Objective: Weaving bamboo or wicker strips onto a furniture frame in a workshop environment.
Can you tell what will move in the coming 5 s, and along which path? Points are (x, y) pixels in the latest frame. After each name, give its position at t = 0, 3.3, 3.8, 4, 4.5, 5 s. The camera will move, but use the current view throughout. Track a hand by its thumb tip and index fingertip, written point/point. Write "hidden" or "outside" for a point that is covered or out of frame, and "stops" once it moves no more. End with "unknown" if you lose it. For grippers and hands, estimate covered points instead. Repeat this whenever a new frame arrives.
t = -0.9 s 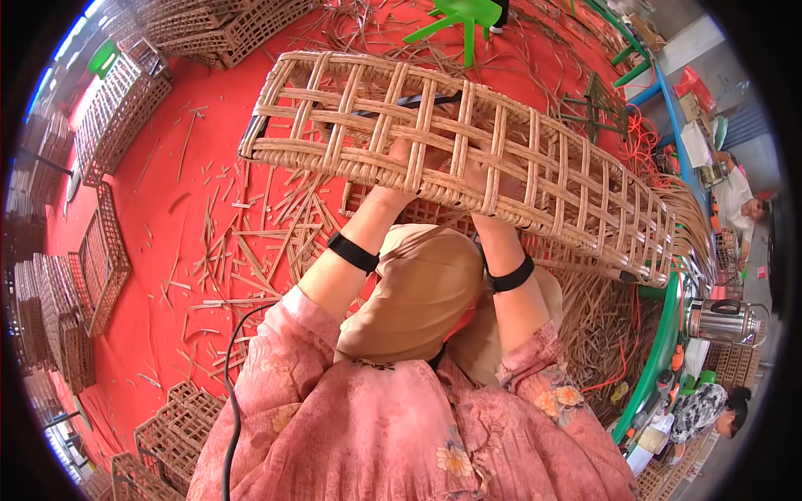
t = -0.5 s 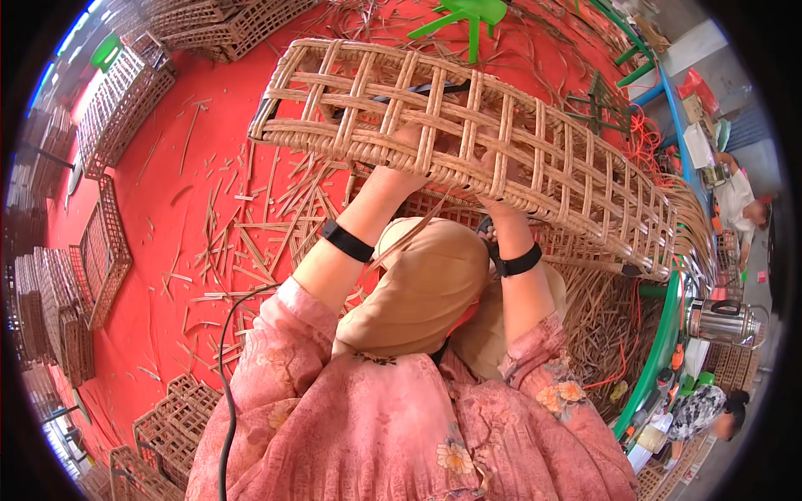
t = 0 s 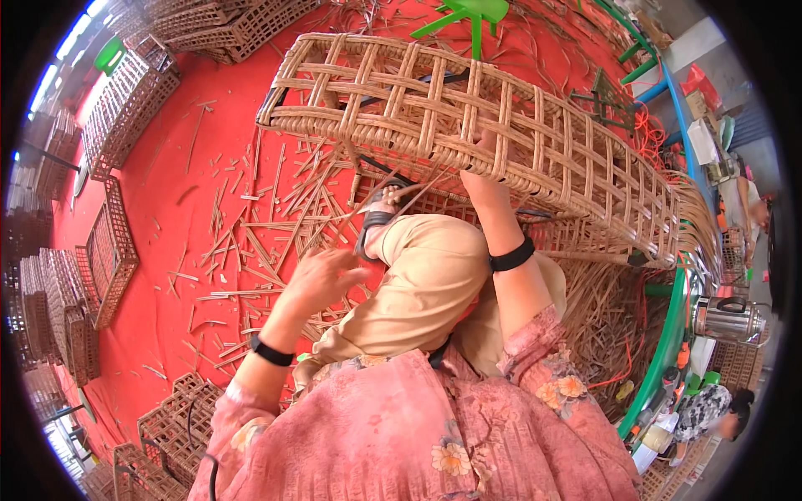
long thin wicker strip: (391, 219) hidden hidden hidden (420, 199) (228, 275)
left hand: (359, 269)/(353, 265) (429, 160)/(431, 152) (444, 143)/(445, 125) (449, 142)/(451, 118) (430, 195)/(432, 178) (226, 324)/(218, 325)

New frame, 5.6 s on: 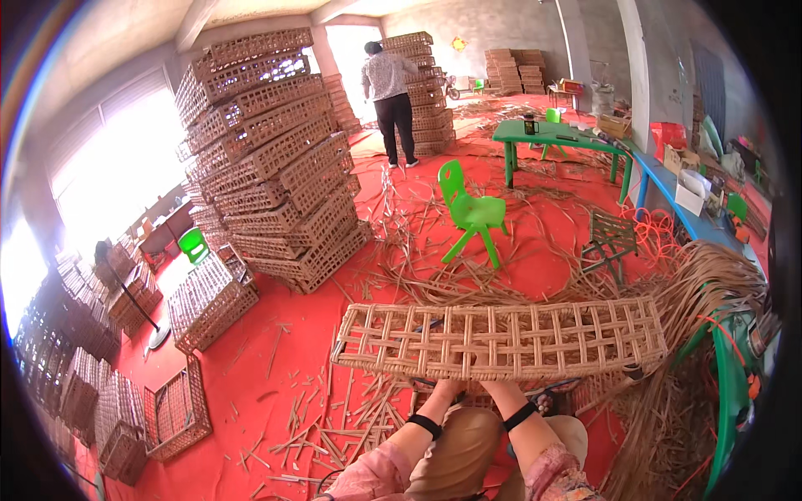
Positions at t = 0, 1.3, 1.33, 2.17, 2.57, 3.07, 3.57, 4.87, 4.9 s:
long thin wicker strip: hidden (430, 425) (422, 428) (339, 391) hidden hidden hidden hidden hidden
left hand: (469, 369)/(471, 362) (417, 433)/(406, 432) (402, 441)/(391, 438) (340, 436)/(338, 430) (464, 374)/(465, 365) (463, 382)/(468, 369) (427, 388)/(428, 378) (457, 389)/(461, 377) (459, 389)/(462, 377)
right hand: (472, 364)/(471, 350) (447, 356)/(444, 342) (447, 356)/(444, 342) (456, 353)/(453, 340) (473, 369)/(471, 357) (482, 376)/(478, 366) (485, 396)/(480, 387) (477, 381)/(477, 364) (475, 379)/(476, 361)

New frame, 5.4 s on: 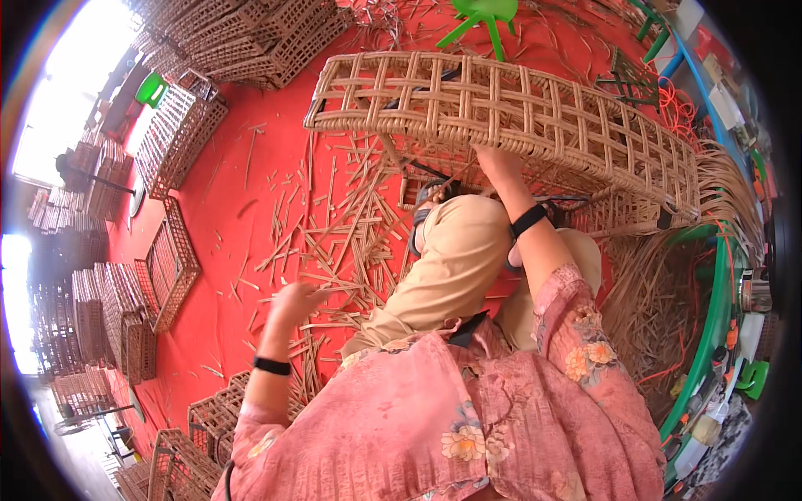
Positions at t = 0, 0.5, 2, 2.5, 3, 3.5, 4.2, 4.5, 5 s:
large woven wicker basket frame: (514, 140) (507, 126) (526, 129) (507, 128) (512, 138) (488, 127) (506, 135) stops
long thin wicker strip: (357, 219) (400, 219) hidden hidden hidden hidden hidden hidden hidden
left hand: (325, 296)/(316, 300) (326, 249)/(326, 236) (486, 154)/(487, 139) (476, 150)/(476, 135) (451, 169)/(452, 164) (440, 161)/(446, 156) (424, 154)/(436, 148) (428, 163)/(437, 162) (442, 164)/(446, 167)
right hand: (474, 139)/(484, 120) (488, 133)/(493, 137) (509, 149)/(514, 136) (479, 135)/(482, 123) (489, 171)/(489, 158) (489, 174)/(487, 161) (491, 185)/(485, 176) (491, 193)/(484, 183) (481, 179)/(475, 171)

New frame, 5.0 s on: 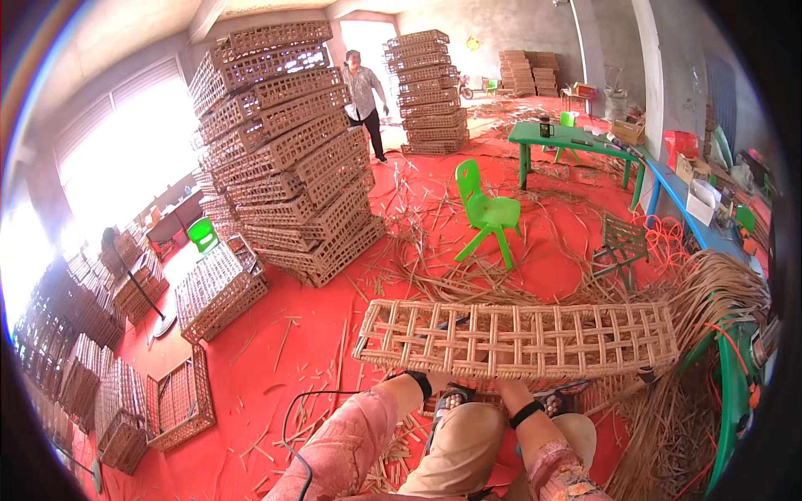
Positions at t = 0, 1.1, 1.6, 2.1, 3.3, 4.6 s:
large woven wicker basket frame: (516, 344) (532, 342) (522, 348) (530, 329) (534, 327) (526, 337)
long thin wicker strip: hidden hidden hidden (430, 438) (512, 351) (510, 360)
left hand: (462, 375)/(465, 377) (457, 400)/(453, 398) (314, 472)/(311, 474) (324, 490)/(326, 489) (506, 352)/(499, 349) (503, 356)/(507, 354)
right hand: (495, 384)/(490, 378) (477, 354)/(479, 353) (476, 376)/(475, 379) (497, 353)/(506, 353) (517, 355)/(520, 352) (509, 359)/(505, 363)

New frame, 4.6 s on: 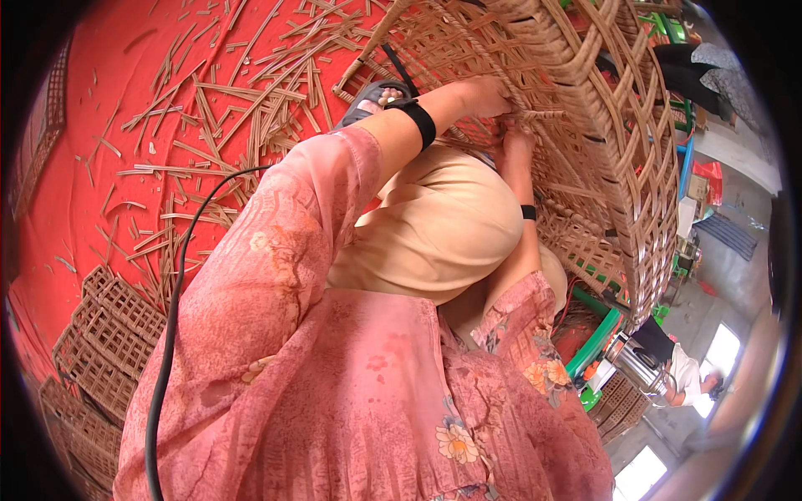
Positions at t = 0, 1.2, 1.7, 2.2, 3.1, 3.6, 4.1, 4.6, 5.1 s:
large woven wicker basket frame: (551, 119) (566, 136) (571, 136) (548, 99) (514, 126) (552, 110) (557, 113) (564, 117) (565, 122)
long thin wicker strip: (511, 119) (310, 166) (436, 131) hidden hidden hidden (508, 115) (504, 106) (363, 136)
left hand: (510, 109)/(511, 109) (173, 213)/(177, 235) (341, 110)/(342, 102) (488, 103)/(483, 102) (447, 97)/(459, 90) (493, 119)/(496, 111) (491, 113)/(495, 107) (492, 109)/(490, 98) (496, 124)/(491, 117)
right hand: (509, 116)/(502, 116) (528, 120)/(516, 118) (534, 117)/(526, 112) (517, 132)/(504, 138) (453, 138)/(452, 133) (505, 124)/(484, 122) (497, 113)/(494, 126) (510, 111)/(506, 110) (520, 105)/(509, 113)

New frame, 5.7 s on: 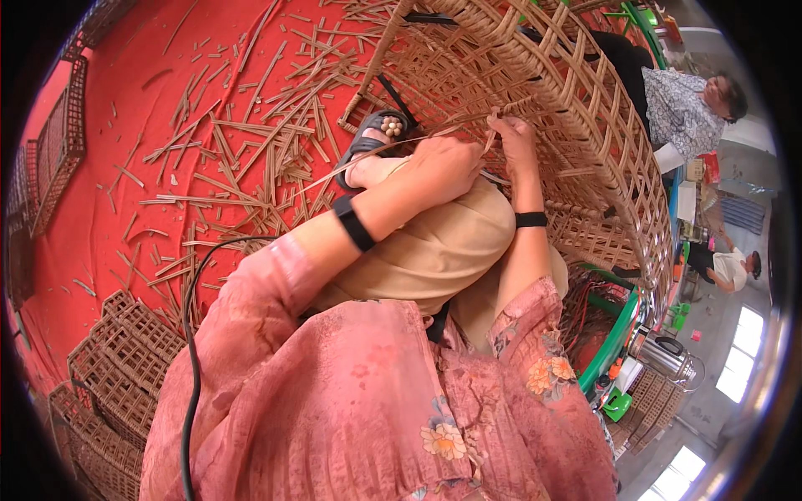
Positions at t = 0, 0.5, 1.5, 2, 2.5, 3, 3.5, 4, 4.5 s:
long thin wicker strip: (420, 140) (335, 188) (505, 129) (449, 123) (341, 179) (500, 118) (505, 125) (497, 121) (493, 122)
left hand: (475, 164)/(465, 161) (198, 187)/(186, 192) (488, 129)/(496, 121) (453, 152)/(442, 147) (182, 206)/(169, 215) (489, 116)/(491, 107) (485, 125)/(493, 119) (473, 129)/(491, 113) (480, 126)/(484, 111)
right hand: (493, 116)/(489, 121) (499, 117)/(500, 114) (505, 131)/(507, 142) (487, 115)/(484, 114) (490, 118)/(490, 115) (496, 127)/(496, 120) (499, 133)/(496, 130) (490, 129)/(483, 126) (491, 133)/(487, 128)

